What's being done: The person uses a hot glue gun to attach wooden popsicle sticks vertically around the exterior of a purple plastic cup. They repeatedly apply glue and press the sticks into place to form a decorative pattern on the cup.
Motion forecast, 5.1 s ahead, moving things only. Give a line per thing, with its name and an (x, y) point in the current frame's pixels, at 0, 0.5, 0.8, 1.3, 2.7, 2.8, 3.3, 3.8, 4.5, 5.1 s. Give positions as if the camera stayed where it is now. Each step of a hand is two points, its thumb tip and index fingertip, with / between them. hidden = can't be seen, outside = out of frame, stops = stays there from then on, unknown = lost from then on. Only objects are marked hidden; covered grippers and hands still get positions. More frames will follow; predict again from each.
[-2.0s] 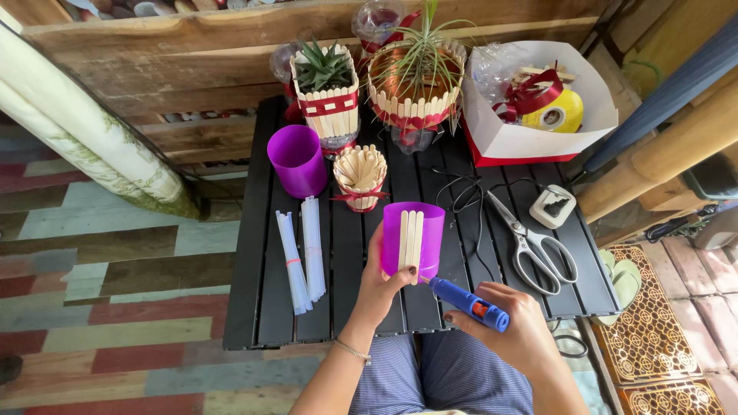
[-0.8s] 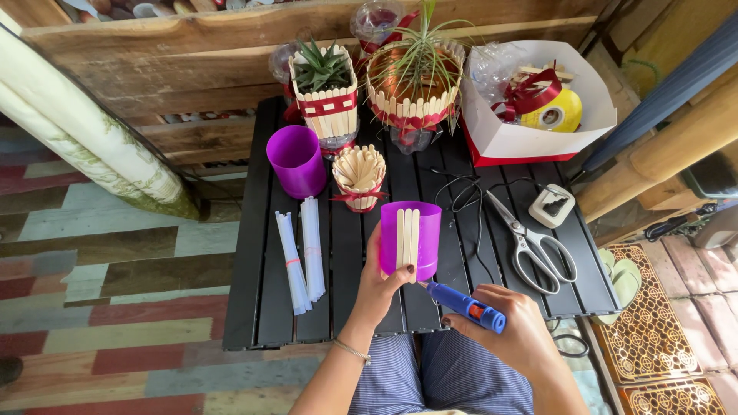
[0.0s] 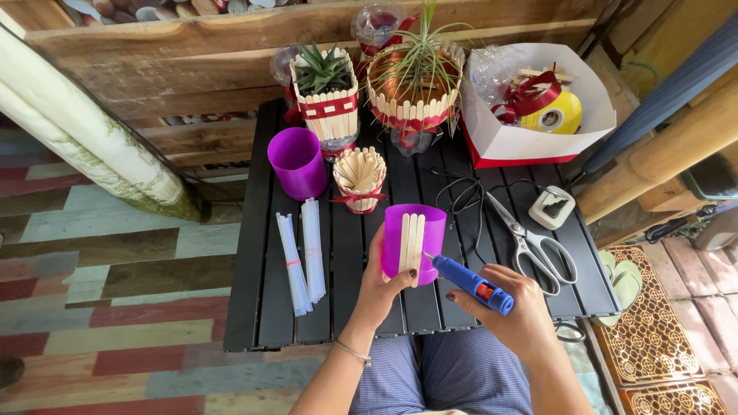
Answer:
purple plastic cup with popsicle sticks: (414, 243) (413, 243) (414, 244) (415, 244) (415, 245) (414, 245) (394, 238) stops
blue hot glue gun: (470, 282) (468, 290) (471, 277) (474, 278) (478, 264) (477, 268) (481, 231) (453, 229) (442, 252) (442, 252)
left hand: (414, 270)/(389, 223) (415, 269)/(390, 223) (415, 272)/(391, 223) (415, 272)/(392, 223) (416, 273)/(392, 224) (415, 272)/(391, 223) (401, 262)/(367, 222) (400, 269)/(372, 226) stops
right hand: (450, 294)/(487, 306) (449, 302)/(490, 312) (449, 289)/(486, 302) (451, 290)/(487, 302) (457, 273)/(492, 287) (456, 278)/(495, 292) (464, 243)/(480, 236) (442, 235)/(449, 215) (362, 162)/(358, 163) (362, 148)/(359, 150)

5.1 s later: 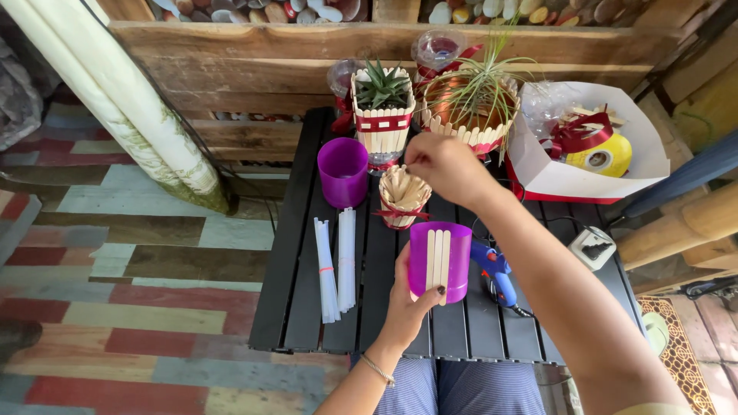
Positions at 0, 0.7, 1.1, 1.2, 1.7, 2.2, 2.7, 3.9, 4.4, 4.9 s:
wooden popsicle stick: (401, 181) (477, 267) (468, 292) (474, 292) (463, 277) (458, 271) (456, 266) (454, 265) (455, 267) (460, 266)
left hand: (441, 287)/(416, 242) (445, 281)/(415, 238) (445, 281)/(416, 239) (446, 281)/(416, 239) (447, 281)/(416, 238) (448, 285)/(419, 239) (455, 298)/(417, 241) (457, 297)/(419, 242) (454, 295)/(419, 240) (464, 312)/(415, 237)
right hand: (415, 166)/(412, 168) (500, 234)/(500, 223) (496, 256)/(492, 256) (496, 250)/(495, 253) (475, 238)/(479, 243) (465, 231)/(469, 234) (458, 230)/(461, 233) (463, 240)/(461, 237) stops

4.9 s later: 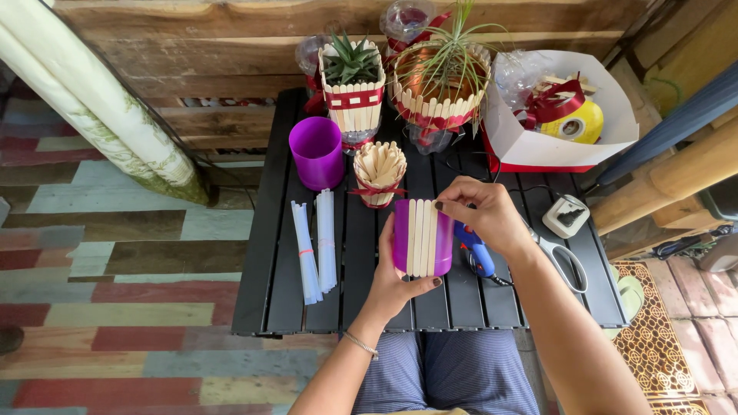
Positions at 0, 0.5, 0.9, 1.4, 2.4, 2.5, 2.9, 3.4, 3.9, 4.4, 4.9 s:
left hand: (440, 282)/(391, 213) (438, 279)/(391, 213) (432, 273)/(393, 215) (429, 265)/(391, 215) (432, 270)/(390, 216) (434, 269)/(391, 216) (438, 270)/(396, 215) (434, 267)/(391, 215) (436, 266)/(395, 214) (418, 251)/(398, 212) (439, 274)/(394, 216)
right hand: (438, 207)/(437, 209) (440, 208)/(438, 210) (441, 206)/(440, 209) (441, 209)/(440, 210) (439, 211)/(438, 209) (440, 212)/(437, 209) (441, 210)/(438, 209) (439, 221)/(432, 203) (431, 230)/(433, 224) stops

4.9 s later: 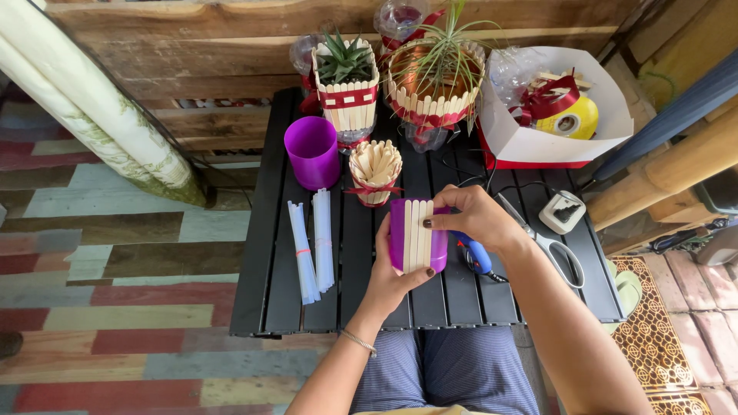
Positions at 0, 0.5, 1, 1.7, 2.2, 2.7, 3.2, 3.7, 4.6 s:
wooden popsicle stick: (428, 237) (428, 238) (432, 243) (427, 242) (428, 245) (426, 242) (433, 243) (413, 239) (402, 238)
left hand: (435, 271)/(390, 214) (434, 268)/(388, 213) (428, 260)/(395, 212) (430, 268)/(395, 217) (432, 268)/(395, 217) (414, 250)/(400, 215) (440, 270)/(392, 215) (412, 251)/(412, 220) (418, 248)/(400, 212)
right hand: (425, 228)/(428, 222) (429, 245)/(426, 227) (433, 232)/(427, 225) (428, 232)/(424, 226) (431, 233)/(427, 229) (428, 229)/(427, 225) (435, 230)/(430, 225) (434, 217)/(429, 214) (383, 153)/(381, 148)

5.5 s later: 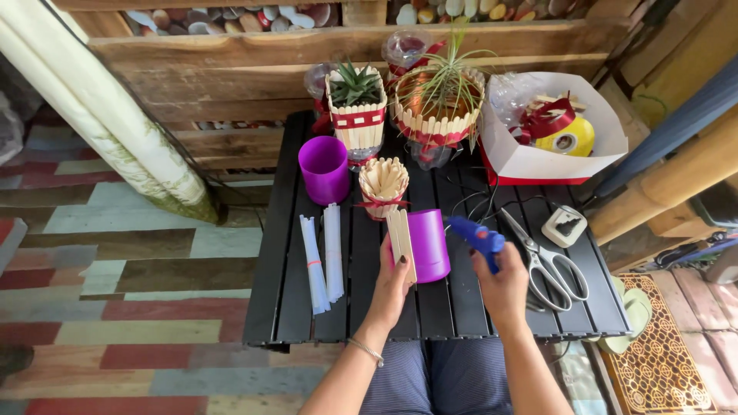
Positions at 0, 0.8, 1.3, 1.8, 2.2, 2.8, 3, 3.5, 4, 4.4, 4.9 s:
purple plastic cup with popsicle sticks: (420, 246) (428, 250) (429, 253) (429, 257) (425, 249) (437, 254) (438, 250) (436, 251) (432, 253) stops
blue hot glue gun: (479, 240) (495, 277) (496, 277) (496, 273) (512, 270) (508, 264) (497, 262) (490, 265) (484, 272) (484, 272) (493, 265)
wooden popsicle stick: (409, 246) (427, 254) (423, 254) (425, 263) (441, 261) hidden hidden hidden hidden hidden hidden
left hand: (410, 250)/(394, 222) (426, 269)/(406, 228) (420, 266)/(413, 231) (411, 260)/(413, 234) (428, 272)/(398, 227) (444, 281)/(428, 247) (450, 277)/(450, 271) (437, 279)/(440, 274) (432, 280)/(432, 275) (429, 278)/(432, 274) (428, 275)/(432, 275)
right hand: (477, 256)/(490, 251) (479, 289)/(487, 294) (480, 290)/(484, 286) (482, 280)/(473, 272) (490, 277)/(486, 262) (482, 271)/(480, 260) (467, 273)/(469, 261) (456, 273)/(464, 272) (449, 280)/(458, 281) (451, 282)/(454, 281) (460, 273)/(457, 261)

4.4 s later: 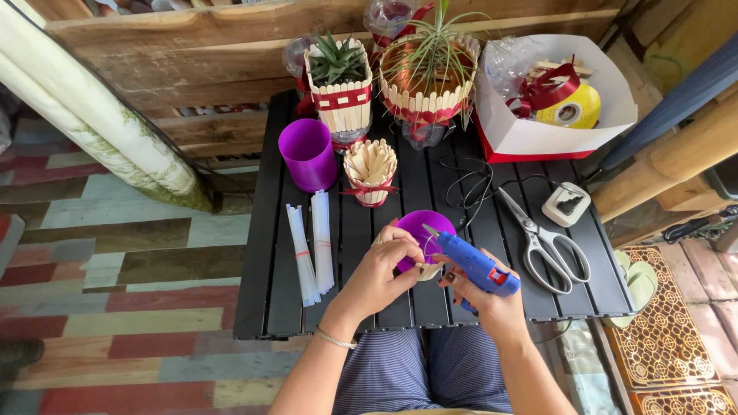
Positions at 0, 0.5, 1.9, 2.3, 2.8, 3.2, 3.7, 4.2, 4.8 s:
blue hot glue gun: (475, 265) (485, 257) (498, 261) (479, 266) (478, 277) (484, 277) (496, 276) (480, 280) (480, 274)
wooden popsicle stick: hidden hidden (412, 245) (419, 249) (425, 256) (431, 260) (430, 262) (417, 248) (426, 255)
left hand: (420, 269)/(422, 265) (419, 265)/(423, 266) (414, 268)/(395, 217) (413, 266)/(406, 222) (417, 273)/(409, 222) (420, 278)/(405, 220) (421, 277)/(392, 219) (408, 267)/(400, 222) (414, 271)/(405, 223)
right hand: (441, 275)/(444, 274) (450, 266)/(447, 252) (471, 270)/(460, 265) (458, 284)/(465, 277) (459, 287)/(475, 294) (463, 284)/(474, 289) (470, 281)/(486, 293) (457, 289)/(472, 295) (457, 280)/(479, 294)

